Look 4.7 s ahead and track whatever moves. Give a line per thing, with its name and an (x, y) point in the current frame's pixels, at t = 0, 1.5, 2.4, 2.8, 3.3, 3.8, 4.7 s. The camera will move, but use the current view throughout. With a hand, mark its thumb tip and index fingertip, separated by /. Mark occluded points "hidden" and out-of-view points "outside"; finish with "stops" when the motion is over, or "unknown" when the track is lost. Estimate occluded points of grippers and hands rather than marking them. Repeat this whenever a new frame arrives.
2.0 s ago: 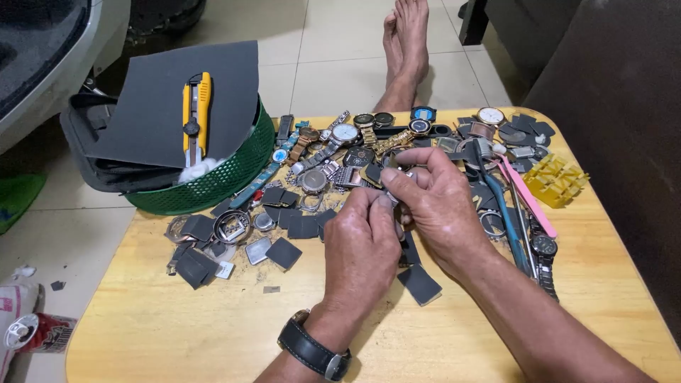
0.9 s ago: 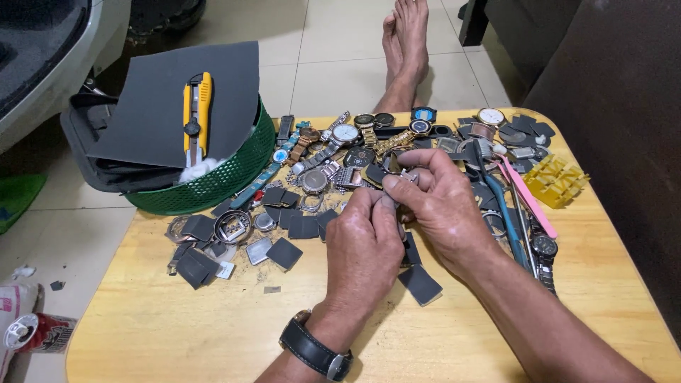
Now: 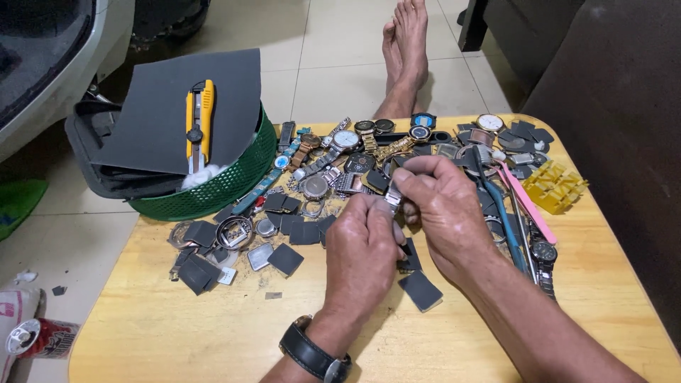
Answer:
silver metal watch band: (394, 197) (380, 198) (393, 200) (396, 198) (386, 204) (378, 198) (391, 199)
small folded sandpaper piece: (394, 173) (386, 181) (389, 181) (394, 181) (399, 182) (376, 180) (390, 177)
left hand: (375, 209)/(395, 212) (365, 201)/(385, 203) (386, 209)/(396, 210) (383, 210)/(396, 212) (373, 205)/(390, 218) (365, 199)/(387, 207) (380, 205)/(402, 208)
right hand: (397, 175)/(406, 165) (385, 183)/(396, 162) (389, 177)/(396, 172) (397, 172)/(405, 166) (382, 187)/(393, 167) (378, 185)/(382, 168) (395, 173)/(397, 168)

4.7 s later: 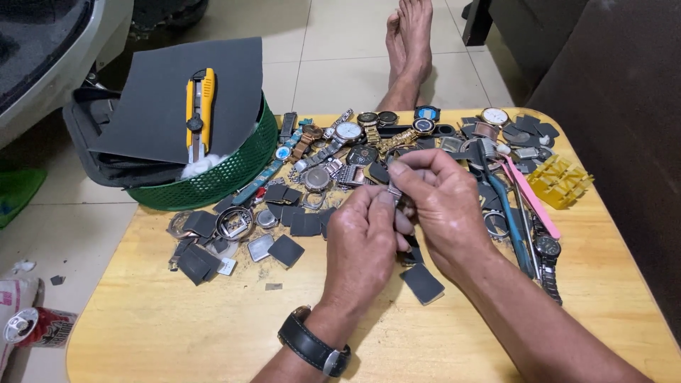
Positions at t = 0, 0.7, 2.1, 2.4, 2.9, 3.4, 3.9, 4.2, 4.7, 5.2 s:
silver metal watch band: (393, 191) (379, 189) (383, 188) (384, 185) (382, 191) (396, 196) stops
small folded sandpaper piece: (393, 169) (379, 176) (389, 168) (389, 166) (384, 175) (379, 171) (381, 171) (399, 169) (398, 176) (381, 174)
left hand: (382, 197)/(404, 201) (372, 188)/(393, 194) (373, 191)/(394, 199) (372, 192)/(394, 200) (373, 192)/(393, 202) (384, 197)/(400, 205) stops
right hand: (398, 166)/(400, 161) (383, 177)/(387, 167) (390, 170)/(396, 160) (391, 171)/(397, 161) (387, 173)/(392, 171) (380, 173)/(396, 159) (381, 170)/(397, 158) (403, 153)/(400, 161) (399, 161)/(399, 157) (387, 171)/(395, 162)

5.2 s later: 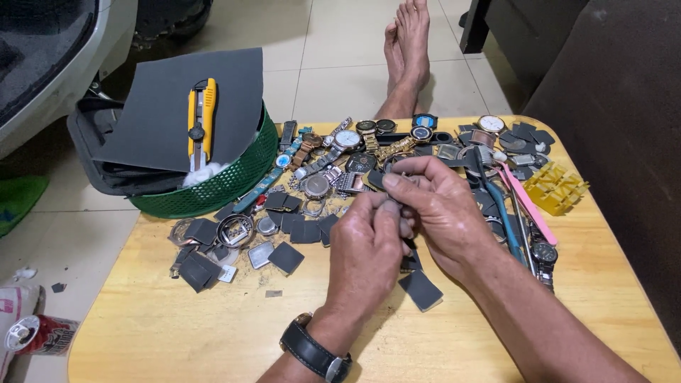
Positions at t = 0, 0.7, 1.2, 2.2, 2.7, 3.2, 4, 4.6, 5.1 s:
small folded sandpaper piece: (380, 180) (390, 175) (388, 180) (396, 182) (390, 175) (387, 188) (390, 181) (389, 185) (387, 179)
right hand: (387, 177)/(394, 168) (391, 172)/(395, 165) (385, 181)/(395, 164) (398, 172)/(396, 161) (389, 177)/(397, 171) (396, 191)/(385, 175) (392, 191)/(385, 173) (392, 191)/(390, 166) (391, 184)/(397, 163)

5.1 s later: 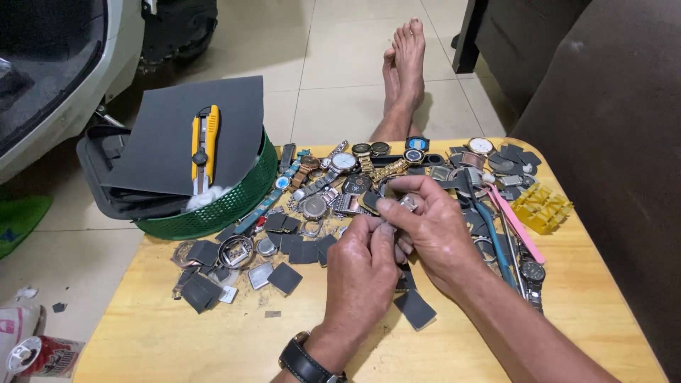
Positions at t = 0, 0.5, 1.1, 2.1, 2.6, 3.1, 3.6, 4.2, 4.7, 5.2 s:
right hand: (384, 208)/(389, 186) (386, 217)/(383, 199) (390, 209)/(389, 193) (395, 197)/(394, 192) (395, 201)/(398, 184) (391, 192)/(395, 188) (390, 199)/(397, 186) (397, 211)/(398, 185) (394, 201)/(398, 186) (380, 197)/(393, 187)

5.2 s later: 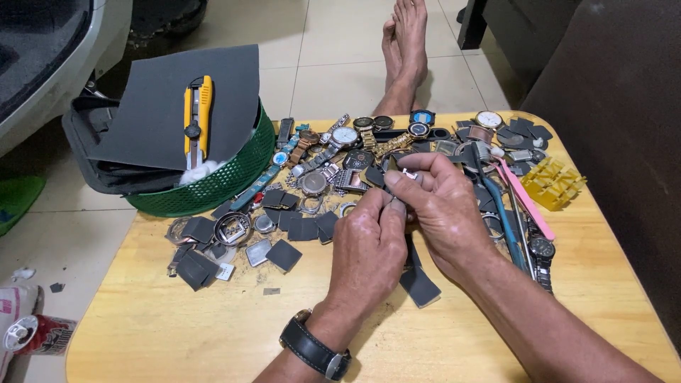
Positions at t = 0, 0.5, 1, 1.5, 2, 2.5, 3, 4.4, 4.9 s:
silver metal watch band: (400, 196) (403, 196) (400, 197) (382, 178) (359, 187) (384, 224) (403, 198) (395, 192) (397, 190)
small folded sandpaper piece: (389, 174) (398, 173) (397, 179) (402, 178) (401, 191) (389, 204) (401, 183) (414, 174) (397, 195)
left hand: (389, 206)/(405, 218) (393, 203)/(412, 224) (387, 206)/(405, 214) (409, 189)/(397, 187) (353, 183)/(370, 188) (377, 190)/(395, 217) (407, 207)/(397, 183) (394, 203)/(402, 209) (398, 211)/(408, 180)
right hand: (384, 172)/(398, 162) (399, 164)/(410, 157) (397, 167)/(407, 155) (405, 172)/(412, 170) (409, 178)/(409, 171) (394, 194)/(368, 173) (407, 179)/(407, 178) (418, 170)/(423, 168) (398, 193)/(401, 167)

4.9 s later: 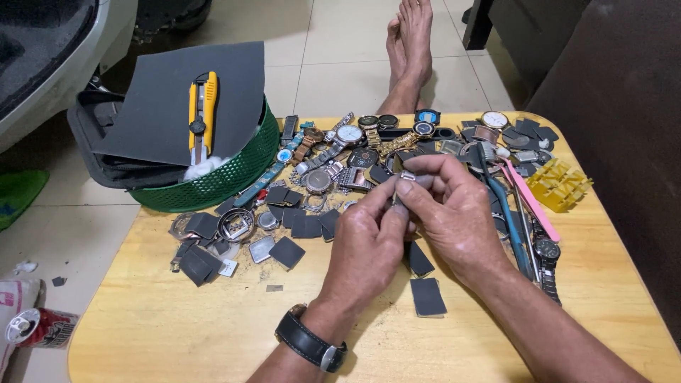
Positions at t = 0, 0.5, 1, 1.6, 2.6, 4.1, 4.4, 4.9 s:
small folded sandpaper piece: (401, 194) (394, 193) (400, 180) (402, 179) (413, 178) (402, 183) stops
left hand: (402, 209)/(413, 178) (396, 210)/(412, 200) (395, 207)/(411, 203) (394, 204)/(412, 199) (402, 210)/(415, 215) (394, 208)/(410, 215) (385, 206)/(403, 206) (392, 207)/(410, 209)
right hand: (402, 192)/(405, 165) (393, 185)/(399, 162) (406, 175)/(409, 164) (408, 175)/(409, 162) (421, 171)/(427, 157) (402, 180)/(416, 156) (403, 182)/(412, 158) (406, 176)/(416, 162)

